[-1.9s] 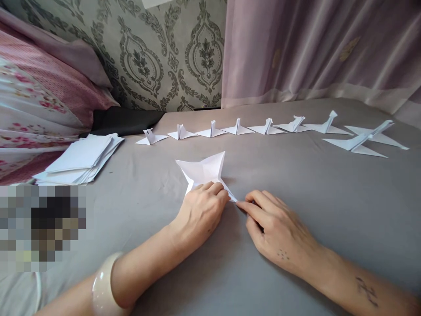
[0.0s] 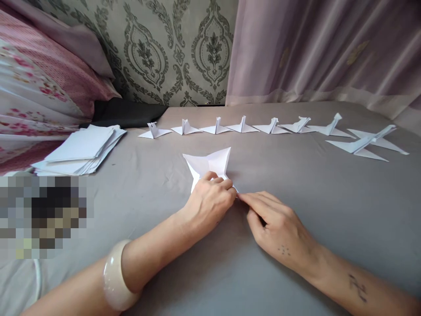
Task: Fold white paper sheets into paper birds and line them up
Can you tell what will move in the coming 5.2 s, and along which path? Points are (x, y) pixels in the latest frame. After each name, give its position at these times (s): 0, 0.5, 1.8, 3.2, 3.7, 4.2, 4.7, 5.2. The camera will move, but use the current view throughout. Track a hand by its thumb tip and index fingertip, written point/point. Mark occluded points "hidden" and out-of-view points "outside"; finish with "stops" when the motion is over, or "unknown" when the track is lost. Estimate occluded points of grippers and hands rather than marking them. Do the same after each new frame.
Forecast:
left hand: (229, 194)/(225, 203) (210, 189)/(205, 197) (207, 178)/(201, 180) (215, 177)/(208, 185) (213, 179)/(211, 180) (197, 188)/(198, 192) (179, 195)/(184, 194) (179, 198)/(183, 203)
right hand: (256, 209)/(235, 198) (238, 219)/(230, 200) (225, 222)/(225, 198) (215, 216)/(217, 191) (215, 215)/(219, 192) (234, 205)/(234, 205) (214, 196)/(204, 198) (204, 192)/(207, 201)

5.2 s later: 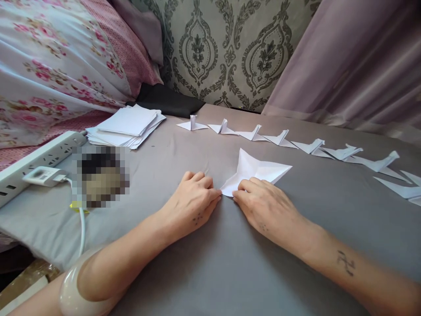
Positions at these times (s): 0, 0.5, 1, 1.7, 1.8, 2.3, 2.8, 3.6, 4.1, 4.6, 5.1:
partly folded white paper bird: (253, 176) (249, 173) (250, 176) (249, 174) (249, 174) (249, 173) (249, 176) (250, 176) (243, 176) (249, 173) (248, 174)
left hand: (220, 197)/(218, 202) (219, 194)/(219, 196) (218, 189)/(218, 195) (216, 185)/(216, 192) (214, 185)/(215, 191) (234, 206)/(223, 204) (243, 216)/(233, 204) (243, 217)/(239, 198) (246, 218)/(241, 198) (249, 215)/(241, 198) (245, 216)/(241, 199)
right hand: (242, 198)/(243, 208) (241, 189)/(251, 198) (240, 189)/(249, 194) (242, 189)/(244, 194) (242, 189)/(243, 194) (241, 190)/(241, 194) (236, 183)/(247, 190) (268, 194)/(262, 198) (253, 183)/(245, 181) (262, 200)/(249, 195) (261, 204)/(245, 193)

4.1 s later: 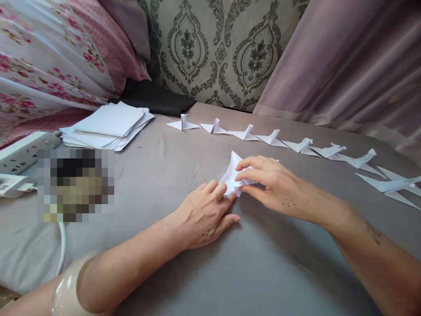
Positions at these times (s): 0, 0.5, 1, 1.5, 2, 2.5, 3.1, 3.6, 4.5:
left hand: (241, 221)/(235, 200) (243, 218)/(235, 200) (240, 220)/(235, 201) (219, 202)/(218, 198) (221, 188)/(218, 193) (221, 187)/(217, 193) (222, 187)/(217, 192) (219, 190)/(215, 194) (215, 190)/(210, 195)
right hand: (247, 185)/(239, 183) (256, 201)/(243, 196) (255, 206)/(239, 195) (256, 209)/(239, 200) (255, 205)/(238, 198) (252, 212)/(234, 203) (246, 206)/(233, 196) (247, 208)/(232, 201) (237, 211)/(232, 213)

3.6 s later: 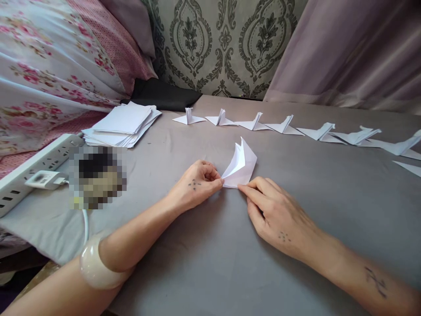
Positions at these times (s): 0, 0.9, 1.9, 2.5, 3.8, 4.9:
partly folded white paper bird: (240, 167) (239, 166) (231, 168) (223, 171) (248, 166) (385, 100)
left hand: (223, 182)/(220, 186) (219, 182)/(216, 187) (208, 177)/(208, 180) (205, 175)/(205, 178) (208, 171)/(206, 178) (356, 86)/(354, 83)
right hand: (253, 200)/(238, 194) (242, 203)/(238, 205) (218, 205)/(221, 188) (206, 210)/(215, 204) (286, 183)/(270, 162) (418, 93)/(402, 105)

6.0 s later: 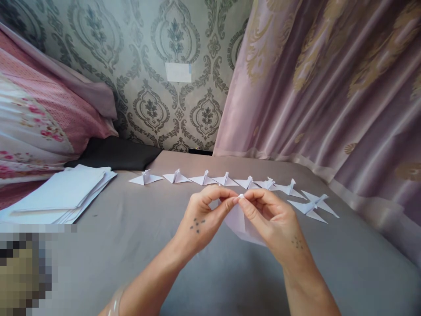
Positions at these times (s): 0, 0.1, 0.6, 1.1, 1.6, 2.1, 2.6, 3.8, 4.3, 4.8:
partly folded white paper bird: (242, 219) (242, 219) (243, 218) (240, 219) (241, 213) (242, 198) (232, 196) (241, 200) (242, 202) (242, 207)
left hand: (240, 199)/(241, 201) (239, 198)/(240, 198) (238, 200)/(244, 200) (236, 199)/(239, 204) (238, 201)/(241, 207) (214, 176)/(210, 182) (227, 186)/(230, 193) (234, 192)/(238, 188) (239, 196)/(246, 190) (240, 198)/(247, 192)
right hand: (242, 201)/(242, 201) (243, 201)/(242, 202) (244, 201)/(242, 203) (243, 202)/(239, 198) (242, 201)/(239, 201) (251, 199)/(249, 198) (232, 208)/(227, 207) (243, 199)/(243, 191) (245, 198)/(239, 192) (244, 199)/(237, 195)

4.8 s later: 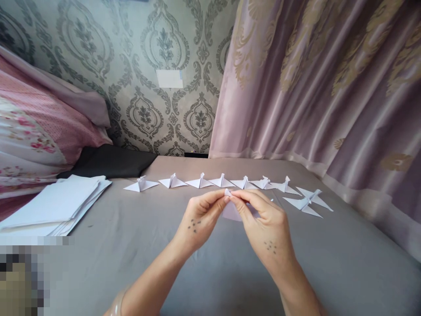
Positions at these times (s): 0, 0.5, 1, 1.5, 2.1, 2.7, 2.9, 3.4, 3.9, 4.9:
partly folded white paper bird: (234, 207) (232, 180) (232, 179) (234, 179) (233, 179) (234, 186) (235, 189) (232, 198) (235, 198) (228, 186)
left hand: (232, 198)/(239, 192) (209, 188)/(211, 178) (216, 193)/(215, 180) (215, 196)/(214, 189) (217, 201)/(218, 193) (212, 183)/(213, 181) (212, 183)/(215, 180) (222, 189)/(225, 184) (233, 202)/(239, 189) (220, 199)/(225, 185)
right hand: (236, 199)/(229, 195) (241, 199)/(238, 185) (238, 199)/(230, 191) (237, 197)/(251, 180) (239, 196)/(237, 188) (224, 213)/(214, 200) (222, 214)/(210, 202) (233, 205)/(233, 199) (237, 202)/(233, 197) (236, 207)/(231, 194)

